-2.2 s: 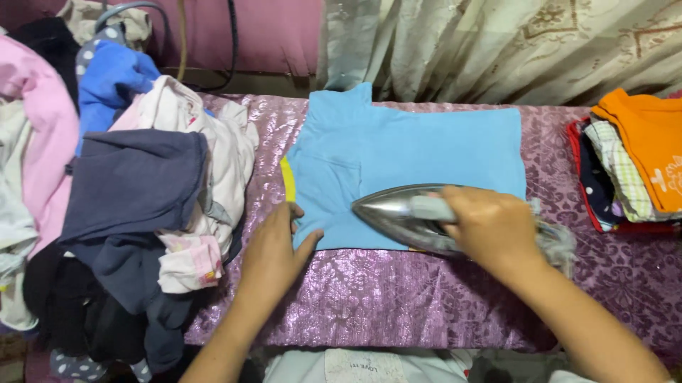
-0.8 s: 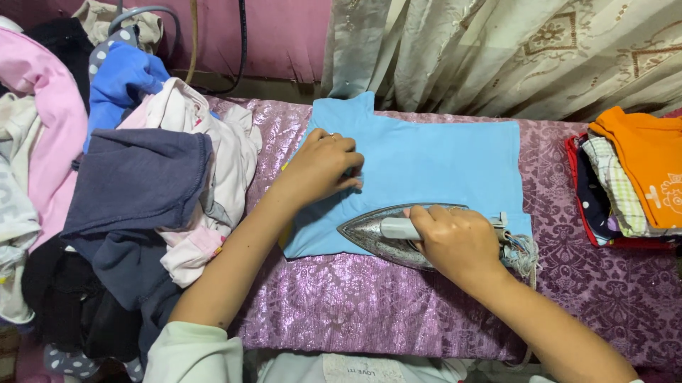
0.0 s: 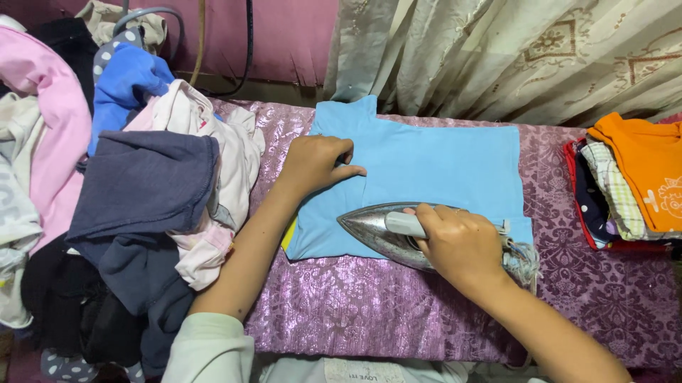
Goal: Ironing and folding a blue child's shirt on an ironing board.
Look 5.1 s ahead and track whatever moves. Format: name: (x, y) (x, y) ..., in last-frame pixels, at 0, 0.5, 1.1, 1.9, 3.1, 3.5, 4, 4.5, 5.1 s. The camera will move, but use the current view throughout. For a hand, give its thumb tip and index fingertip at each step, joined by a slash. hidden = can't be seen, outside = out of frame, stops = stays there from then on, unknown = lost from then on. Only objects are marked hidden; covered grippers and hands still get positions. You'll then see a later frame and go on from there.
metal clothes iron with grey handle: (416, 232) (392, 211) (369, 202) (378, 187) (363, 217) (386, 184) (443, 237) (542, 244) (680, 309)
left hand: (365, 175)/(341, 162) (346, 170)/(323, 160) (333, 145)/(312, 146) (290, 98)/(291, 106) (301, 261)/(295, 265) (305, 253)/(296, 264) (302, 256)/(293, 266) (301, 256)/(291, 267) (297, 257)/(277, 259)
right hand: (408, 220)/(422, 219) (393, 192)/(406, 199) (368, 183)/(382, 189) (385, 169)/(390, 165) (369, 202)/(367, 196) (391, 172)/(398, 162) (445, 222)/(448, 223) (551, 232)/(564, 231) outside

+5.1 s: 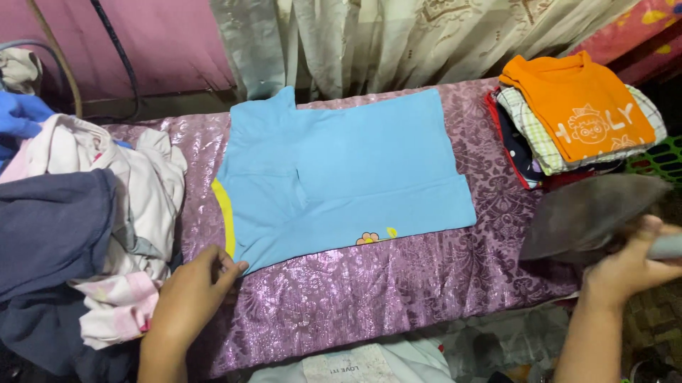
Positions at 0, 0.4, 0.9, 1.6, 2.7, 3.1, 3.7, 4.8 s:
metal clothes iron with grey handle: (602, 226) (605, 233) (593, 239) (593, 239) (593, 239) (593, 239) (593, 239) (586, 232)
light blue child's shirt with yellow collar: (343, 178) (343, 178) (343, 178) (350, 182) (348, 207) (347, 201) stops
left hand: (244, 264)/(226, 272) (264, 156)/(238, 143) (261, 111)/(238, 107) (249, 129)/(242, 109) (260, 243)/(269, 237) (287, 217)/(281, 174) (283, 226)/(242, 159) (277, 253)/(245, 160)
right hand: (640, 224)/(661, 228) (654, 251)/(655, 245) unknown

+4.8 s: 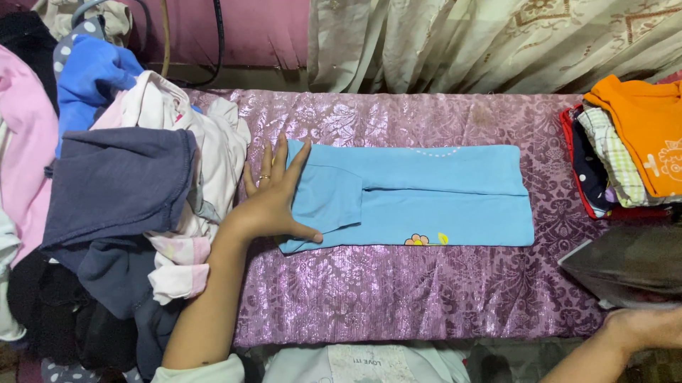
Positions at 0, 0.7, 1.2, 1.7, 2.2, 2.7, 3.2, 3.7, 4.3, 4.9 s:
metal clothes iron with grey handle: (634, 272) (429, 187) (408, 180) (430, 178) (486, 186) (520, 187) (491, 233) (493, 199) (385, 182) (356, 183)
left hand: (319, 239)/(302, 143) (299, 159)/(282, 167) (292, 158)/(289, 149) (289, 168)/(305, 155) (293, 167)/(302, 157) (294, 166)/(302, 157) (294, 163)/(301, 154) (295, 161)/(300, 155) (281, 155)/(279, 152) (278, 148)/(273, 151)
right hand: outside (417, 171)/(434, 151) (396, 163)/(418, 153) (424, 160)/(447, 150) (486, 168)/(512, 165) (524, 160)/(559, 168) (489, 231)/(505, 207) (500, 183)/(528, 175) (381, 164)/(394, 130) (344, 169)/(361, 152)

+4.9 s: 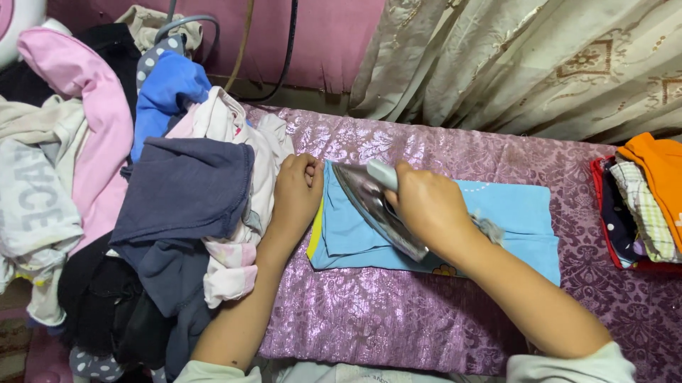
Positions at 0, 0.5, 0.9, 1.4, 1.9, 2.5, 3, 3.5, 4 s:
metal clothes iron with grey handle: (392, 207) (397, 242) (393, 242) (392, 242) (428, 238) (511, 236) (648, 307) (676, 358) outside
left hand: (322, 166)/(317, 168) (334, 165)/(323, 170) (335, 168)/(325, 170) (335, 168)/(324, 171) (333, 166)/(324, 170) (333, 167)/(323, 171) (333, 173)/(312, 159) (352, 223)/(310, 211) (350, 232)/(326, 197)
right hand: (387, 193)/(404, 179) (395, 252)/(395, 223) (392, 249)/(391, 222) (397, 249)/(383, 223) (433, 247)/(426, 221) (507, 232)/(526, 213) (653, 306)/(658, 315) outside outside

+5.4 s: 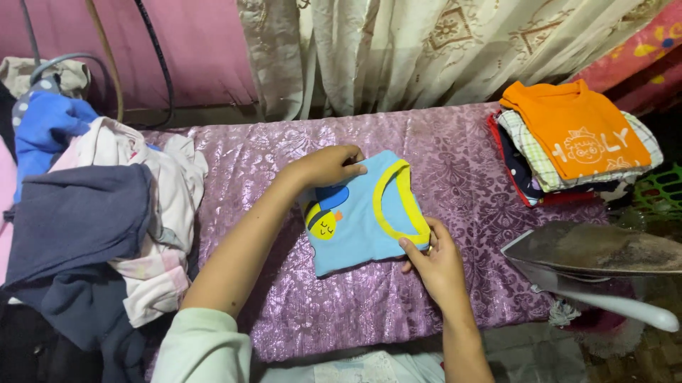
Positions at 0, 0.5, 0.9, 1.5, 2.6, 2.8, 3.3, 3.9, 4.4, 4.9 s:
metal clothes iron with grey handle: (597, 264) (597, 264) (597, 264) (597, 264) (597, 264) (597, 264) (597, 264) (588, 265) (397, 212) (373, 215)
light blue child's shirt with yellow collar: (364, 213) (364, 213) (361, 207) (365, 184) (370, 189) stops
left hand: (366, 174)/(359, 168) (358, 175)/(348, 164) (333, 185)/(320, 180) (323, 238)/(322, 238) (318, 147)/(319, 143) (319, 149)/(318, 138) (319, 149)/(315, 133) (331, 150)/(331, 138) (325, 151)/(321, 143) (325, 152)/(319, 145)
right hand: (403, 241)/(414, 219) (405, 241)/(432, 213) (416, 194)/(425, 180) (412, 227)/(417, 229) (402, 142)/(408, 134) (401, 143)/(409, 134) (401, 145)/(407, 133) (618, 301)/(636, 294) (413, 214)/(416, 195) (382, 214)/(380, 206)

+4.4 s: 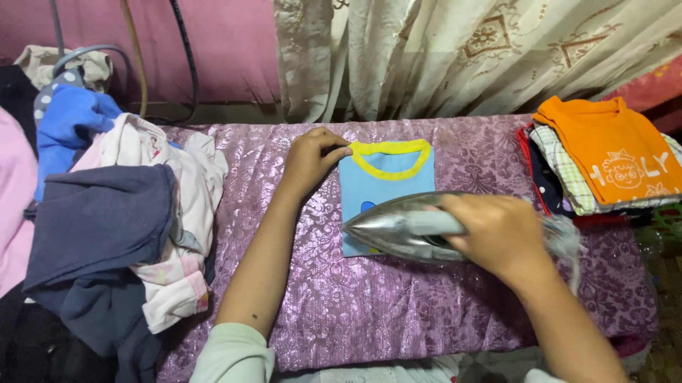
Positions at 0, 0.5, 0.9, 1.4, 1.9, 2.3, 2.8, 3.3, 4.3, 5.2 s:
metal clothes iron with grey handle: (432, 227) (402, 226) (404, 229) (405, 219) (403, 171) (404, 174) (400, 167) (434, 159) (395, 163) (422, 175)
left hand: (350, 153)/(346, 145) (350, 154)/(344, 147) (349, 153)/(344, 146) (344, 149)/(342, 143) (316, 119)/(318, 113) (311, 117)/(312, 112) (312, 121)/(315, 117) (346, 145)/(333, 149) (305, 117)/(307, 110) (304, 118)/(305, 111)
right hand: (442, 227)/(447, 208) (408, 224)/(406, 216) (404, 226)/(410, 219) (399, 212)/(415, 210) (412, 162)/(416, 155) (415, 163)/(419, 156) (411, 152)/(418, 146) (447, 145)/(458, 137) (410, 139)/(410, 143) (435, 164)/(437, 154)

